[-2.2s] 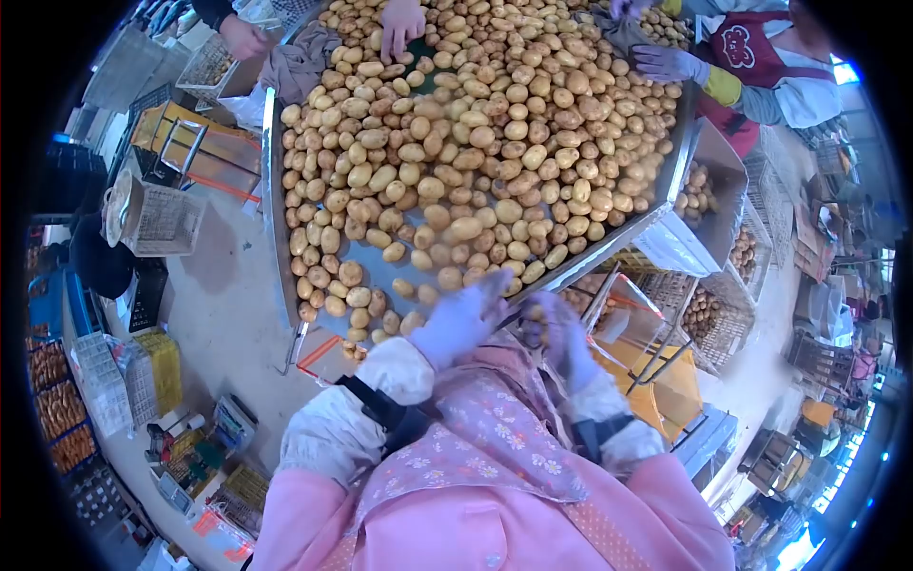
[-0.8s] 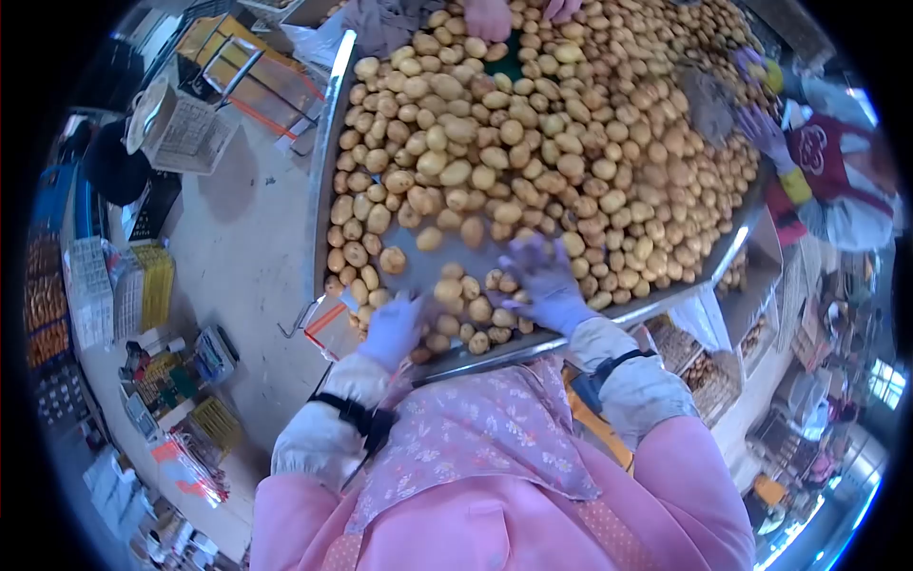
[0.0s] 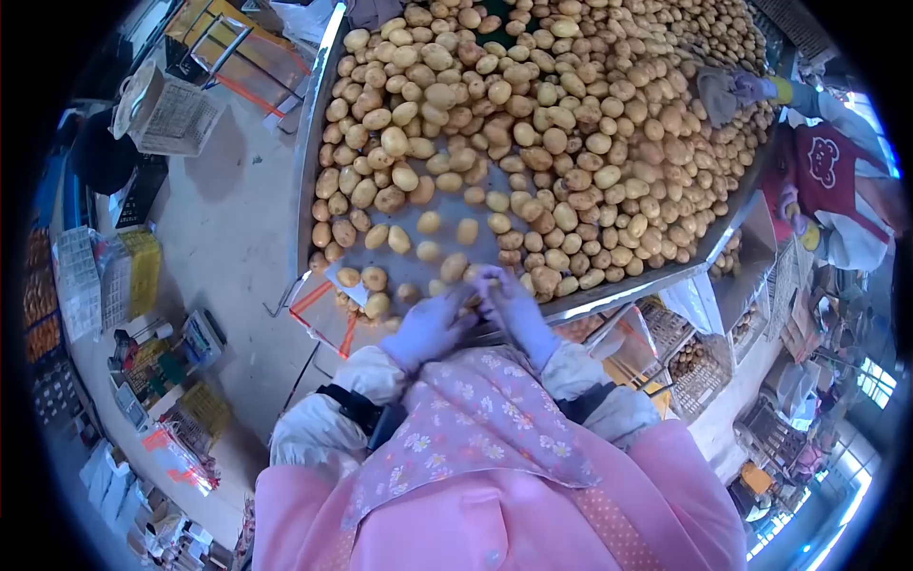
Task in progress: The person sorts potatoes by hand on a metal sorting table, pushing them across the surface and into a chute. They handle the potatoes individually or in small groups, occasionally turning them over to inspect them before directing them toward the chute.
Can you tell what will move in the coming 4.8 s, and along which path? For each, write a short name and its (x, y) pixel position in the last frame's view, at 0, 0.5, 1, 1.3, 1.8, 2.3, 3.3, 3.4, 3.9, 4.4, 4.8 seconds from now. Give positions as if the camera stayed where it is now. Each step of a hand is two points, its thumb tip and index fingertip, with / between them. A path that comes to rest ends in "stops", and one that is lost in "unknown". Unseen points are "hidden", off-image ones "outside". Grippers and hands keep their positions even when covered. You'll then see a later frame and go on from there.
heap of yellow potatoes: (528, 150) (529, 145) (515, 128) (511, 145) (515, 145) (532, 155) (525, 130) (525, 128) (541, 143) (548, 149) (537, 156)
left hand: (457, 314)/(460, 284) (404, 260)/(409, 231) (379, 206)/(369, 176) (386, 299)/(390, 269) (443, 332)/(455, 311) (440, 311)/(454, 292) (493, 302)/(499, 288) (491, 307)/(495, 294) (479, 300)/(488, 276) (437, 283)/(436, 264) (540, 317)/(547, 315)
right hand: (491, 285)/(485, 273) (477, 275)/(478, 245) (445, 259)/(432, 219) (529, 282)/(527, 245) (580, 260)/(578, 244) (506, 294)/(508, 273) (468, 194)/(479, 154) (480, 241)/(475, 205) (529, 276)/(522, 271) (502, 227)/(499, 206) (549, 313)/(552, 289)

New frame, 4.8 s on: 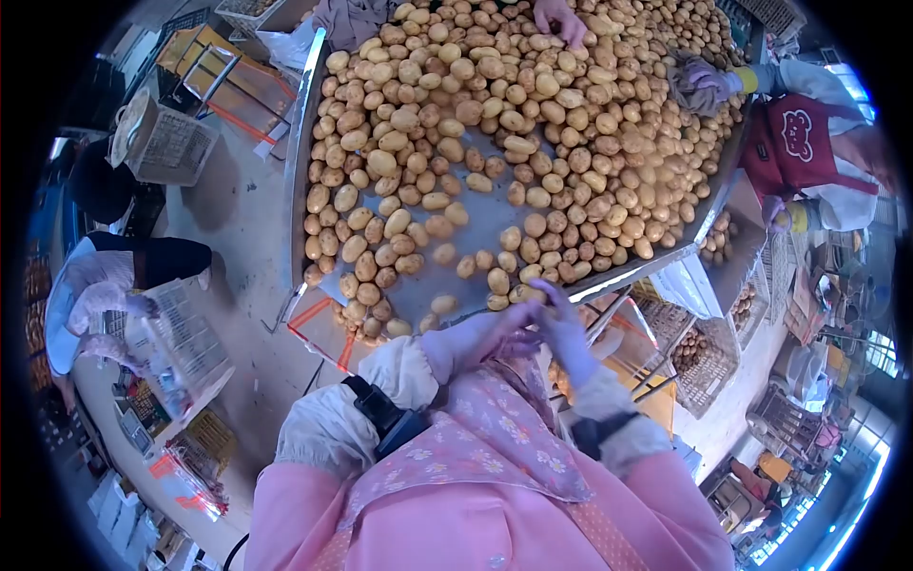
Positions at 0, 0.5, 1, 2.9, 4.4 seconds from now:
heap of yellow potatoes: (506, 150) (509, 142) (495, 102) (551, 151) (487, 112)
left hand: (524, 303)/(532, 304) (440, 276)/(441, 245) (389, 221)/(388, 202) (406, 269)/(413, 263) (362, 271)/(363, 246)
right hand: (535, 303)/(537, 281) (594, 279)/(597, 247) (437, 177)/(432, 162) (671, 347)/(670, 337) (502, 198)/(500, 163)

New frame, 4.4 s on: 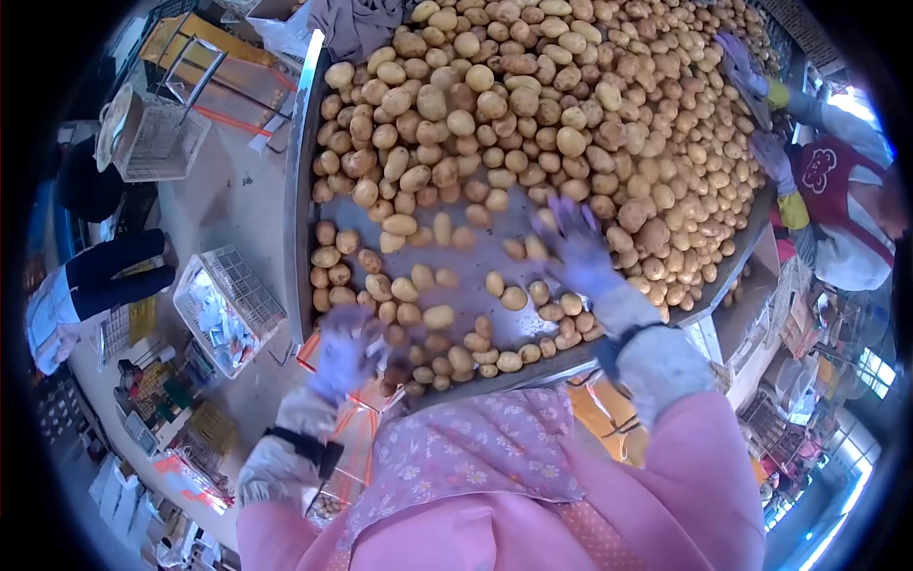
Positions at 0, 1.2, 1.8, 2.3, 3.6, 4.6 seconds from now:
heap of yellow potatoes: (528, 171) (543, 213) (553, 233) (524, 195) (575, 238) (514, 173)
left hand: (379, 336)/(379, 310) (418, 333)/(393, 307) (448, 380)/(457, 356) (367, 354)/(368, 330) (557, 408)/(570, 391) (447, 339)/(442, 324)
right hand: (531, 261)/(532, 221) (505, 321)/(499, 287) (681, 359)/(708, 355) (543, 214)/(557, 176) (636, 393)/(640, 382) (499, 242)/(513, 199)

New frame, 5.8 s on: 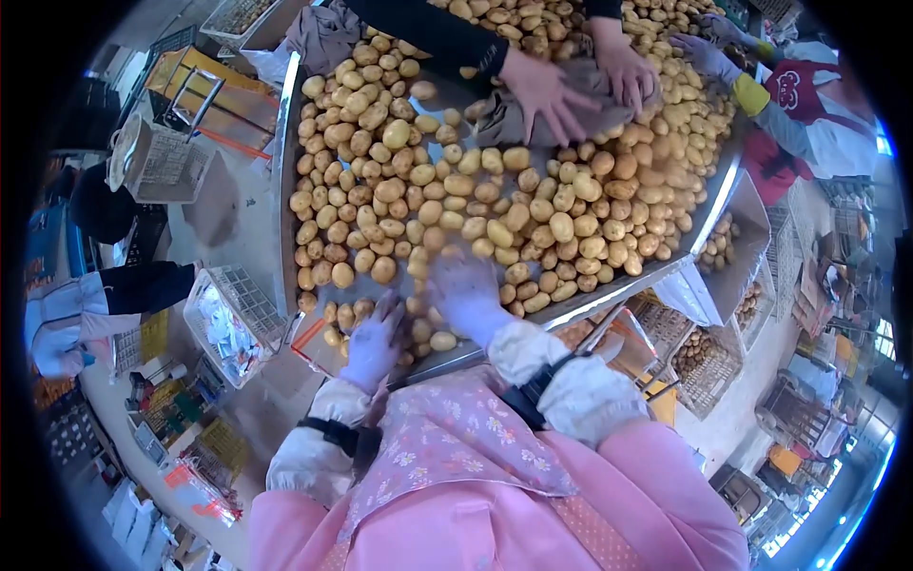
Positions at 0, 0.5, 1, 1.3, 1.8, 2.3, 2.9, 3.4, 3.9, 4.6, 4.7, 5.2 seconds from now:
heap of yellow potatoes: (492, 193) (501, 188) (511, 192) (508, 176) (492, 161) (501, 164) (507, 167) (505, 171) (494, 182) (457, 156) (455, 152) (472, 171)
left hand: (399, 328)/(405, 306) (392, 304)/(400, 305) (435, 339)/(456, 320) (367, 210)/(363, 181) (452, 247)/(459, 220) (434, 247)/(428, 235) (381, 214)/(373, 195) (479, 277)/(482, 252) (442, 350)/(459, 330) (350, 189)/(328, 166) (378, 230)/(358, 194) (392, 306)/(392, 280)
right hand: (430, 292)/(426, 261) (567, 341)/(575, 318) (685, 349)/(699, 339) (475, 276)/(477, 245) (486, 225)/(483, 188) (494, 220)/(491, 201) (476, 205)/(461, 182) (487, 276)/(493, 248) (579, 286)/(596, 260) (394, 231)/(385, 192) (451, 277)/(434, 238) (429, 239)/(418, 225)

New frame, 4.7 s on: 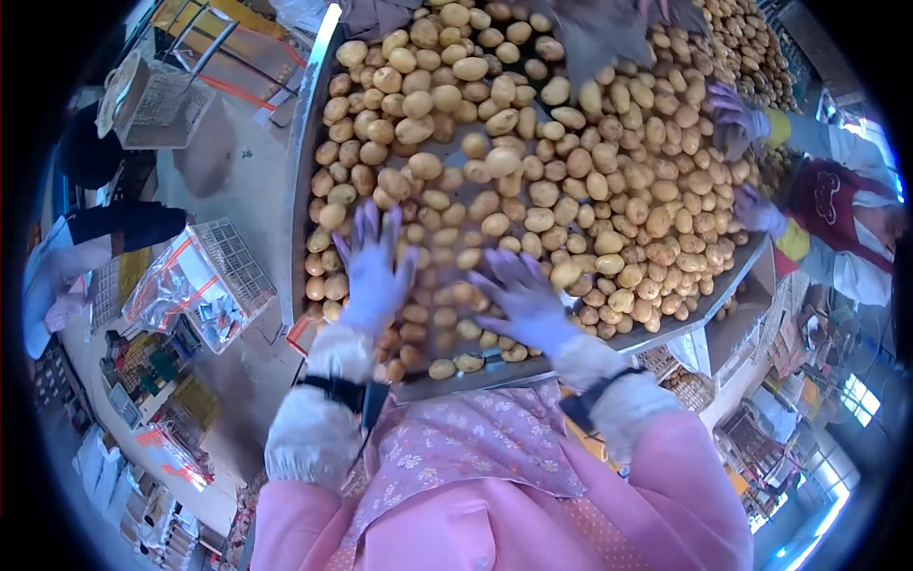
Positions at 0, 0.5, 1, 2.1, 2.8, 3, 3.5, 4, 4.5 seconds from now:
heap of yellow potatoes: (521, 186) (539, 217) (551, 223) (528, 193) (547, 237) (554, 244) (554, 217) (547, 196) (540, 204)
left hand: (411, 250)/(394, 205) (418, 337)/(422, 310) (519, 342)/(525, 312) (394, 253)/(400, 232) (370, 338)/(378, 321) (385, 339)/(391, 320) (462, 332)/(471, 317) (408, 271)/(412, 248) (391, 296)/(393, 273)
right hand: (485, 314)/(473, 270) (470, 273)/(460, 255) (583, 337)/(563, 320) (425, 235)/(420, 205) (507, 372)/(510, 347) (519, 380)/(518, 353) (627, 393)/(630, 380) (537, 314)/(533, 279) (484, 342)/(484, 326)

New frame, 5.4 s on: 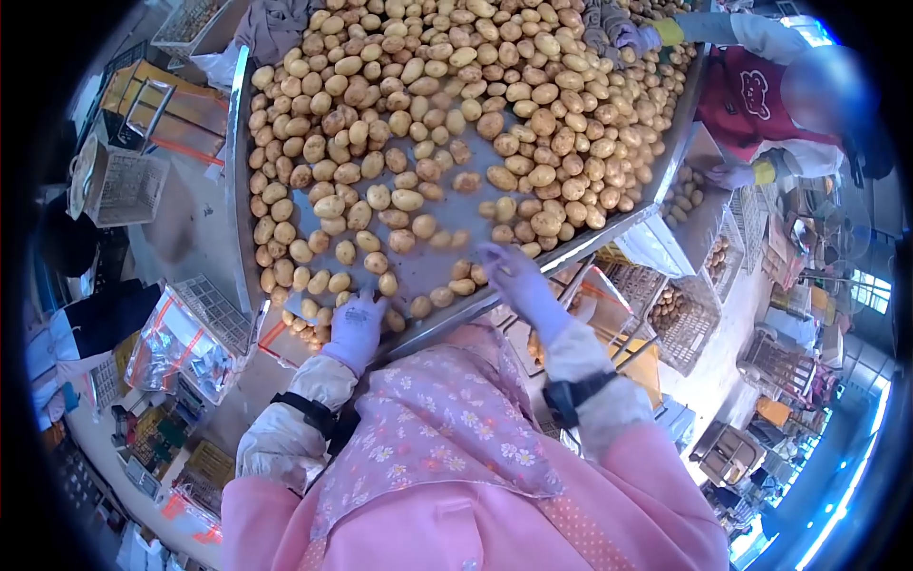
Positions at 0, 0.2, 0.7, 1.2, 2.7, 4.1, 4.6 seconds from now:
heap of yellow potatoes: (456, 143) (459, 138) (458, 132) (429, 97) (437, 115) (409, 126) (436, 152)
left hand: (379, 322)/(384, 307) (377, 308)/(375, 288) (454, 248)/(462, 217) (344, 316)/(344, 291) (371, 195)/(374, 177) (300, 211)/(292, 197) (432, 290)/(434, 251)
right hand: (483, 268)/(478, 252) (444, 249)/(443, 237) (603, 308)/(618, 288) (444, 228)/(428, 198) (480, 231)/(482, 198) (417, 255)/(387, 238) (536, 296)/(534, 275)

